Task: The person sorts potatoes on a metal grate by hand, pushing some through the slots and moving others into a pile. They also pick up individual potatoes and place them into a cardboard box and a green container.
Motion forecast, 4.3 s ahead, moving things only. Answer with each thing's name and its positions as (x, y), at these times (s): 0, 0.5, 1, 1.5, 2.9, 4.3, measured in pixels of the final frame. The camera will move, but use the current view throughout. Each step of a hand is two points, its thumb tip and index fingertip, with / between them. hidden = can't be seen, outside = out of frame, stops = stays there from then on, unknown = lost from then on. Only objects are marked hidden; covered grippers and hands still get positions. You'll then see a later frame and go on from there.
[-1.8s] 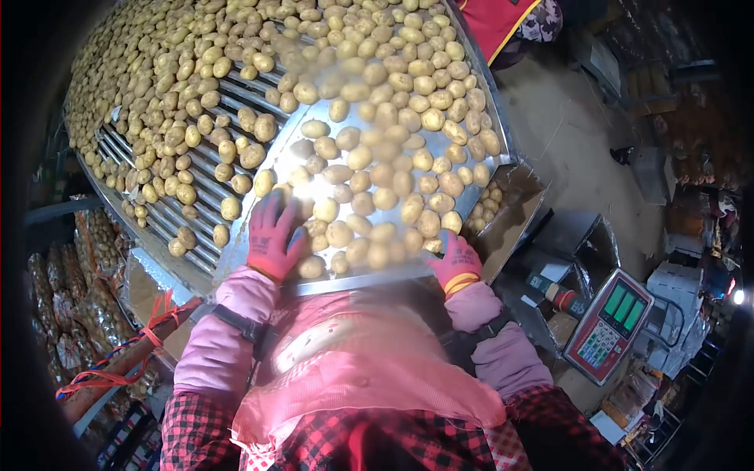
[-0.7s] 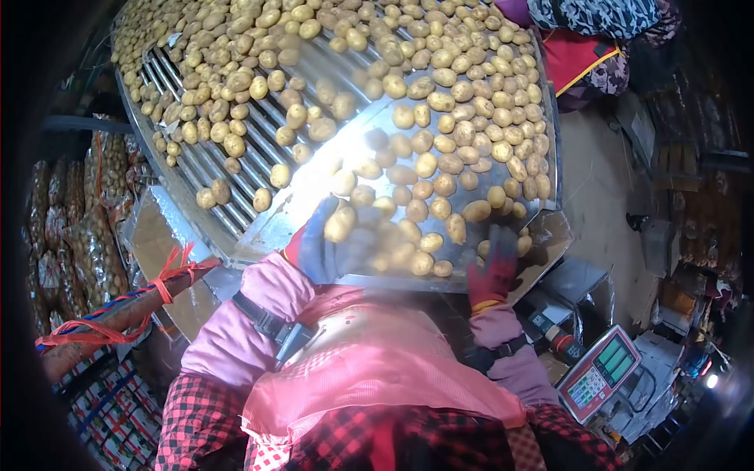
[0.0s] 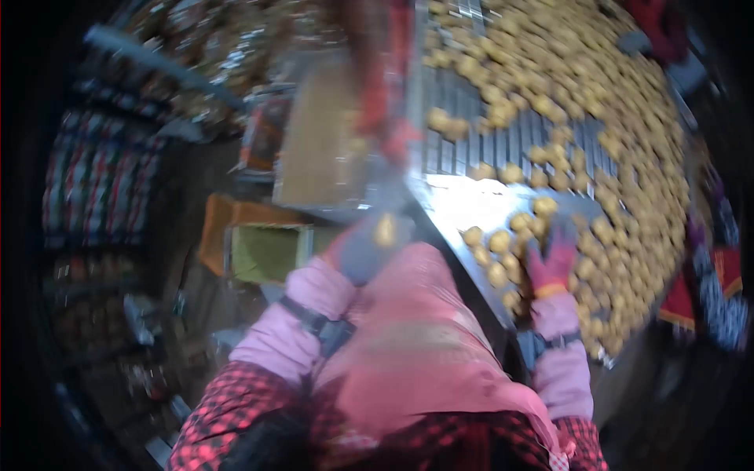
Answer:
left hand: (388, 232)/(402, 212) (227, 227)/(231, 213) (480, 262)/(498, 219) (560, 191)/(568, 162) (475, 188)/(487, 161) (540, 191)/(543, 194)
right hand: (531, 245)/(558, 217) (580, 275)/(606, 261) (545, 341)/(576, 332) (597, 322)/(624, 314) (578, 210)/(584, 199) (583, 205)/(586, 202)

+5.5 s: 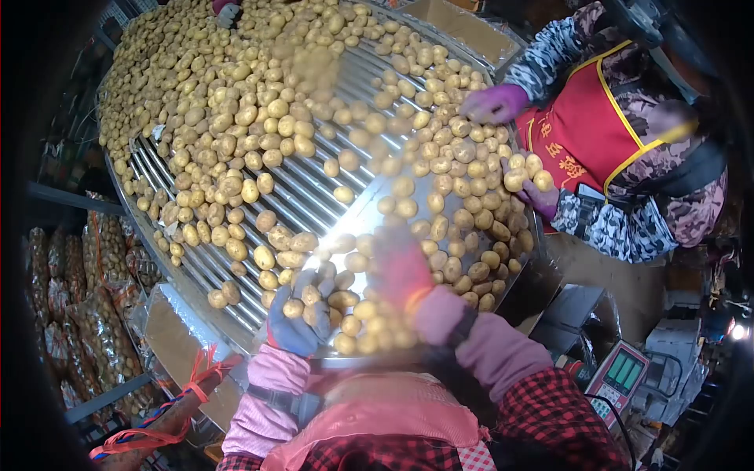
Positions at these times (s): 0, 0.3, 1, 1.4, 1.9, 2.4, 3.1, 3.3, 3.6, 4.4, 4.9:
handful of small potatoes: (305, 305) (309, 312) (285, 295) (241, 295) (273, 393) (269, 461) hidden hidden hidden hidden hidden
left hand: (283, 285)/(307, 268) (289, 293)/(314, 278) (271, 278)/(288, 265) (230, 279)/(254, 261) (274, 395)/(281, 389) (256, 464)/(267, 454) (407, 374)/(419, 348) (377, 361)/(391, 335) (338, 347)/(331, 319) (364, 346)/(361, 313) (374, 351)/(369, 314)
right hand: (377, 259)/(378, 228) (408, 170)/(401, 145) (287, 273)/(273, 260) (326, 140)/(320, 121) (120, 367)/(84, 335) (410, 274)/(404, 242) (517, 363)/(520, 350) (514, 393)/(519, 380) (506, 377)/(517, 361) (465, 334)/(486, 303) (486, 297)/(510, 273)

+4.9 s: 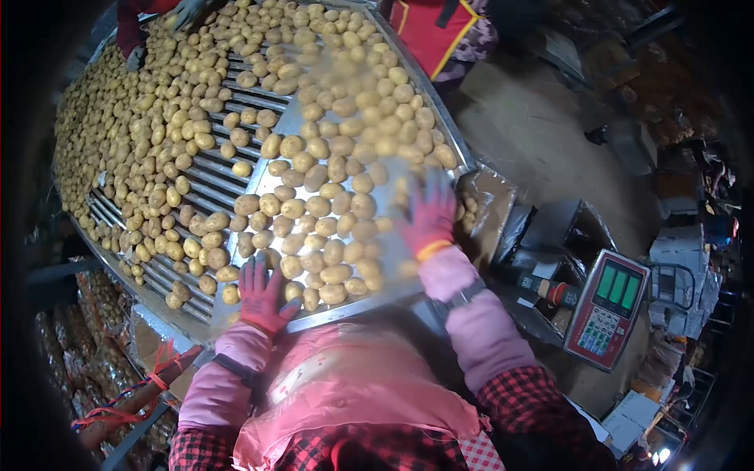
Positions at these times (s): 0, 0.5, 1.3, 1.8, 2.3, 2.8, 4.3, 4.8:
left hand: (295, 305)/(277, 266) (329, 298)/(331, 261) (252, 293)/(239, 263) (230, 312)/(212, 294) (263, 308)/(233, 281) (256, 263)/(275, 250) (198, 303)/(207, 285) (182, 300)/(199, 283)
right hand: (392, 218)/(410, 182) (410, 168)/(421, 131) (391, 236)/(394, 204) (356, 179)/(363, 158) (331, 285)/(317, 280) (317, 262)/(313, 221) (238, 181)/(246, 163) (217, 260)/(208, 258)

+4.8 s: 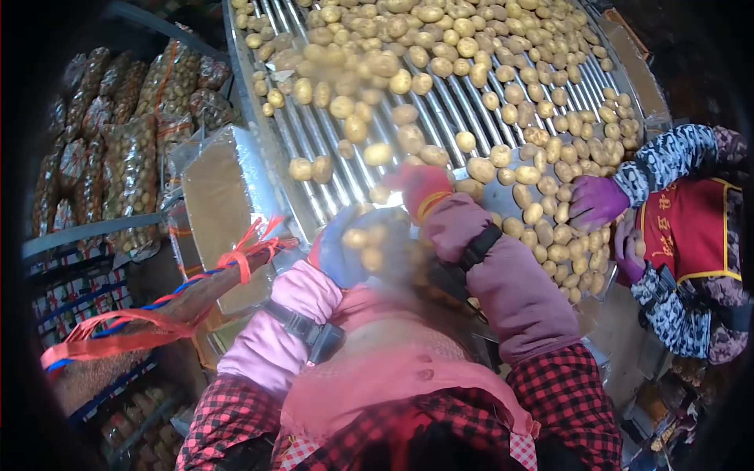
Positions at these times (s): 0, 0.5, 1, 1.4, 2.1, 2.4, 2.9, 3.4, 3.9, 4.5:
handful of small potatoes: (368, 245) (394, 264) (249, 360) hidden hidden hidden hidden hidden hidden hidden
large yellow-brown potato: hidden hidden hidden hidden hidden hidden hidden hidden (455, 325) (419, 374)
left hand: (354, 209)/(391, 211) (374, 228)/(419, 232) (233, 353)/(242, 342) (279, 340)/(282, 329) (478, 314)/(473, 289) (441, 212)/(441, 170) (383, 223)/(384, 193) (439, 274)/(436, 249) (483, 313)/(495, 289) (442, 368)/(471, 336)
right hand: (403, 192)/(392, 178) (442, 214)/(436, 188) (534, 249)/(534, 230) (596, 288)/(611, 276) (506, 329)/(528, 304) (571, 307)/(596, 297) (569, 291)/(588, 277) (536, 316)/(557, 302) (552, 315)/(563, 282) (533, 338)/(546, 315)

